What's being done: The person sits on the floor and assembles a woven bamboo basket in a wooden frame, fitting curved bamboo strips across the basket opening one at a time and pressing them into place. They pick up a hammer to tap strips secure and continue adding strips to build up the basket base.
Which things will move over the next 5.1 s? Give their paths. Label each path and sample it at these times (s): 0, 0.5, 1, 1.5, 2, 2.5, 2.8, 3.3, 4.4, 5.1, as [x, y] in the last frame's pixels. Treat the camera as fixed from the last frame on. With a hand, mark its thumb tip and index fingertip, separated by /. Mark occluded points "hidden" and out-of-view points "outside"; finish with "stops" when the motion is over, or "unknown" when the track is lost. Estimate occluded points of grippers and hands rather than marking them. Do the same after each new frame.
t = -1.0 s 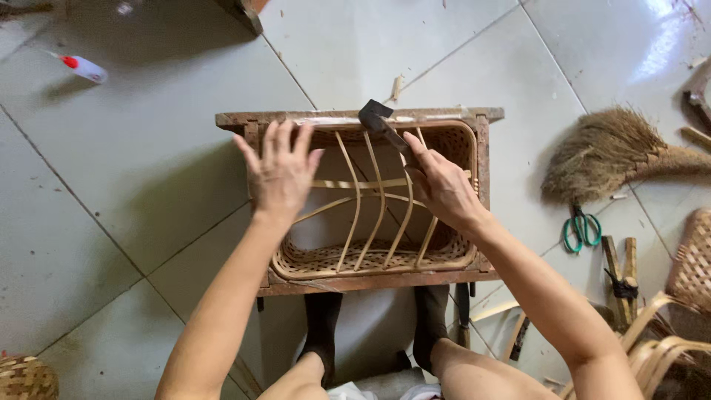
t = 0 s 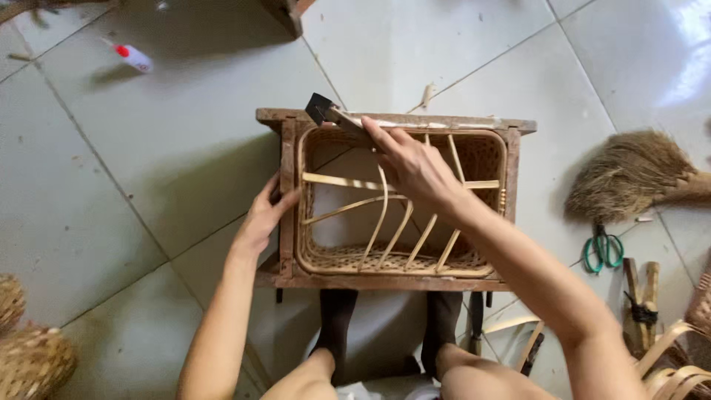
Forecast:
hammer: [350, 126] [400, 136] [342, 197] [326, 228] [342, 277] [441, 305] [511, 309] [526, 232] [486, 248] [520, 152]
wooden frame with woven basket: [398, 201] [398, 201] [398, 201] [398, 201] [398, 201] [398, 201] [398, 201] [398, 201] [110, 156] [117, 135]
left hand: [299, 198]/[283, 175] [301, 250]/[281, 199] [299, 245]/[278, 201] [264, 206]/[282, 200] [256, 207]/[257, 191] [338, 269]/[369, 254] [339, 271]/[370, 258] [425, 296]/[456, 275] [242, 170]/[222, 178] [184, 188]/[145, 153]
right hand: [381, 156]/[367, 116] [419, 171]/[410, 131] [373, 219]/[357, 187] [355, 247]/[331, 222] [382, 296]/[355, 263] [484, 396]/[465, 322] [516, 341]/[519, 295] [526, 258]/[544, 232] [480, 272]/[496, 249] [530, 213]/[521, 215]

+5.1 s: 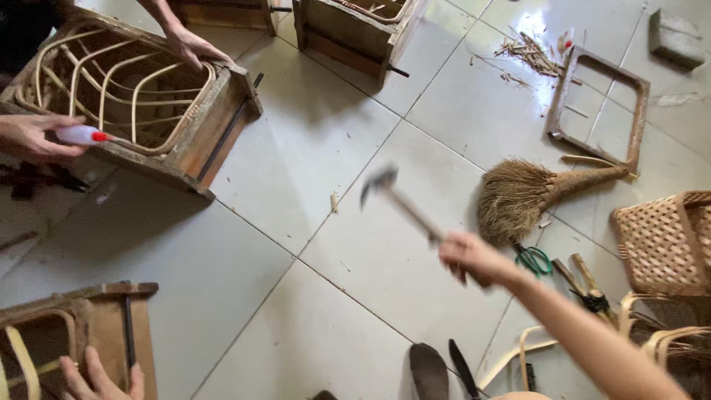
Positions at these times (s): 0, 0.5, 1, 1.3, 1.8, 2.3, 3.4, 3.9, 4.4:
hammer: [411, 212] [409, 39] [407, 60] [427, 150] [494, 291] [531, 331] hidden hidden hidden
wooden frame with woven basket: [56, 350] [37, 364] stops
wooden frame with woven basket: [358, 28] [358, 28] [339, 24] [387, 66] [421, 198] [407, 202] [387, 290] [388, 291] [389, 298]
curved bamboo strips: hidden hidden hidden hidden [394, 222] [394, 222] [403, 341] [415, 312] [419, 274]
right hand: [442, 254]/[438, 258] [403, 66]/[404, 79] [401, 90]/[402, 101] [426, 189]/[430, 197] [488, 352]/[492, 345] [560, 399]/[547, 369] [326, 350]/[339, 336] [331, 313]/[342, 318] [334, 281]/[330, 280]

